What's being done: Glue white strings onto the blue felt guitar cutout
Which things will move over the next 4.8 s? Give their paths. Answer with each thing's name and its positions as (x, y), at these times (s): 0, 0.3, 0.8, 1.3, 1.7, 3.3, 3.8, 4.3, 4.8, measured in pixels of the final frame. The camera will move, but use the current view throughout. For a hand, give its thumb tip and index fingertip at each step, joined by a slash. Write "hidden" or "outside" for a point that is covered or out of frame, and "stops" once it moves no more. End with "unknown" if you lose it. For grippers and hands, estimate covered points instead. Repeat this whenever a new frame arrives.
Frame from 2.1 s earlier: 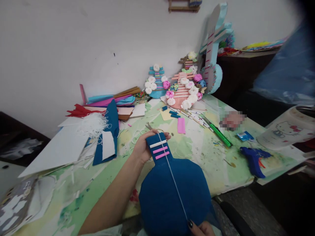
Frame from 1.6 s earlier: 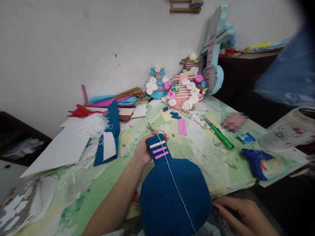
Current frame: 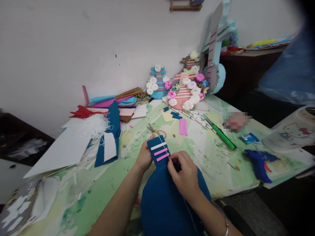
blue felt guitar cutout: (169, 195) (169, 195) (169, 194) (169, 195) (170, 198) (151, 141) (156, 147) (157, 151) (157, 151)
white string: (170, 159) (169, 158) (169, 157) (169, 158) (171, 160) (174, 158) (180, 171) (182, 177) (182, 176)
blue hot glue gun: (259, 161) (259, 161) (259, 161) (259, 161) (259, 161) hidden (248, 204) (211, 166) (260, 172)
left hand: (162, 143)/(160, 143) (164, 148)/(161, 146) (164, 151)/(165, 148) (165, 153)/(165, 146) (172, 159)/(166, 148) (163, 157)/(171, 151) (170, 168)/(176, 162) (171, 175)/(178, 168) (171, 173)/(178, 167)

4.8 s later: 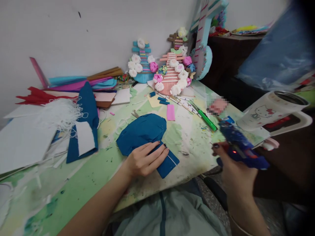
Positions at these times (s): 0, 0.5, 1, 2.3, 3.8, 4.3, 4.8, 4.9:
white string: (172, 160) (166, 155) (164, 157) (163, 159) (173, 169) stops
blue hot glue gun: (240, 147) (223, 193) (214, 188) (212, 193) (209, 187) (213, 188) (209, 185) (206, 184)
left hand: (161, 158)/(168, 151) (155, 154)/(162, 147) (155, 154)/(157, 155) (153, 150)/(154, 157) (165, 162)/(164, 166) stops
right hand: (215, 145)/(221, 146) (204, 195)/(203, 192) (195, 192)/(197, 194) (192, 191)/(198, 198) (196, 189)/(203, 197) (199, 190)/(205, 194) (201, 187)/(209, 192) (199, 187)/(206, 193)

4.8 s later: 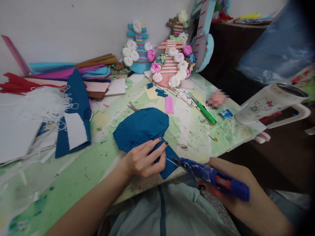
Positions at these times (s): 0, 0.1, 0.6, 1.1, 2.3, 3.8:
blue felt guitar cutout: (144, 132) (143, 133) (143, 133) (144, 130) (154, 137) (159, 140)
white string: (171, 161) (171, 161) (171, 162) (170, 159) (163, 134) (177, 165)
blue hot glue gun: (213, 178) (210, 176) (215, 176) (225, 142) (256, 136) (256, 136)
left hand: (164, 155)/(163, 158) (164, 156)/(163, 158) (164, 157)/(163, 156) (161, 156)/(162, 154) (155, 143)/(157, 134) (155, 212)/(170, 158)
right hand: (202, 180)/(211, 185) (200, 180)/(208, 186) (200, 179)/(204, 180) (217, 151)/(225, 149) (157, 143)/(152, 126) (174, 159)/(167, 149)

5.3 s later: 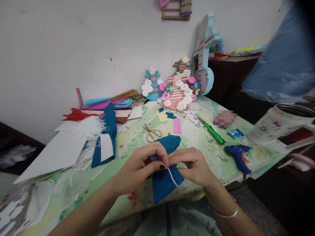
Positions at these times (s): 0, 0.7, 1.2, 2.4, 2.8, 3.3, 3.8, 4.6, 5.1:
blue felt guitar cutout: (166, 164) (166, 166) (165, 168) (165, 169) (165, 170) (164, 170) (165, 170) (144, 132) (141, 132)
white string: (172, 177) (173, 174) (173, 172) (174, 182) (174, 183) (173, 179) (173, 178) (151, 137) (151, 137)
left hand: (165, 162)/(165, 169) (187, 165)/(189, 177) (166, 154)/(165, 164) (168, 170)/(167, 174) (166, 171)/(167, 174) (159, 165)/(159, 163) (172, 233)/(176, 168) (145, 118)/(145, 113) (146, 114)/(145, 109)
right hand: (171, 173)/(164, 169) (175, 176)/(169, 173) (169, 172)/(165, 166) (170, 175)/(173, 168) (170, 177)/(172, 170) (170, 176)/(170, 168) (171, 176)/(171, 167) (154, 121)/(157, 115) (152, 127)/(150, 128)

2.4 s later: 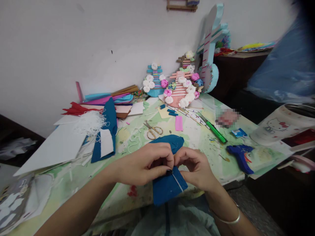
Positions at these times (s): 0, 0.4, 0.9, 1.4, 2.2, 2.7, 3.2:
blue felt guitar cutout: (166, 167) (166, 168) (165, 168) (166, 168) (145, 129) (142, 129) (142, 129)
white string: (177, 182) (177, 183) (176, 178) (177, 178) (152, 134) (152, 134) (155, 134)
left hand: (170, 169)/(169, 173) (168, 170)/(169, 173) (162, 164)/(162, 161) (174, 235)/(180, 168) (147, 114)/(147, 109) (148, 110)/(147, 105) (147, 109)/(147, 104)
right hand: (172, 174)/(176, 167) (172, 176)/(175, 168) (172, 175)/(172, 167) (173, 175)/(173, 166) (156, 117)/(160, 111) (154, 124)/(152, 125) (156, 124)/(156, 127)

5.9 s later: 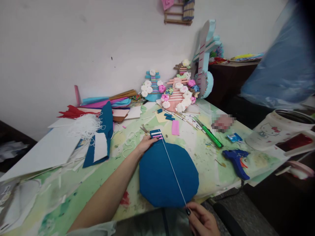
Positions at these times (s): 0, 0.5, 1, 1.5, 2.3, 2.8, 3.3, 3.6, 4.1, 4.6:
blue hot glue gun: (236, 159) (236, 159) (236, 159) (236, 159) (236, 157) (248, 165) (234, 224) (214, 230) (209, 227) (209, 229)
left hand: (161, 138)/(161, 136) (147, 144)/(145, 140) (176, 214)/(176, 224) (186, 206)/(185, 218) (181, 203)/(179, 199) (182, 212)/(185, 208) (180, 211)/(184, 207) (179, 214)/(182, 211) (180, 214)/(184, 212) (181, 215)/(184, 213)
right hand: (187, 211)/(183, 213) (182, 207)/(179, 212) (181, 210)/(179, 216) (182, 207)/(181, 217) (228, 160)/(241, 158) (245, 172)/(249, 168) (222, 228)/(219, 228) outside/(207, 235) outside/(206, 235) outside

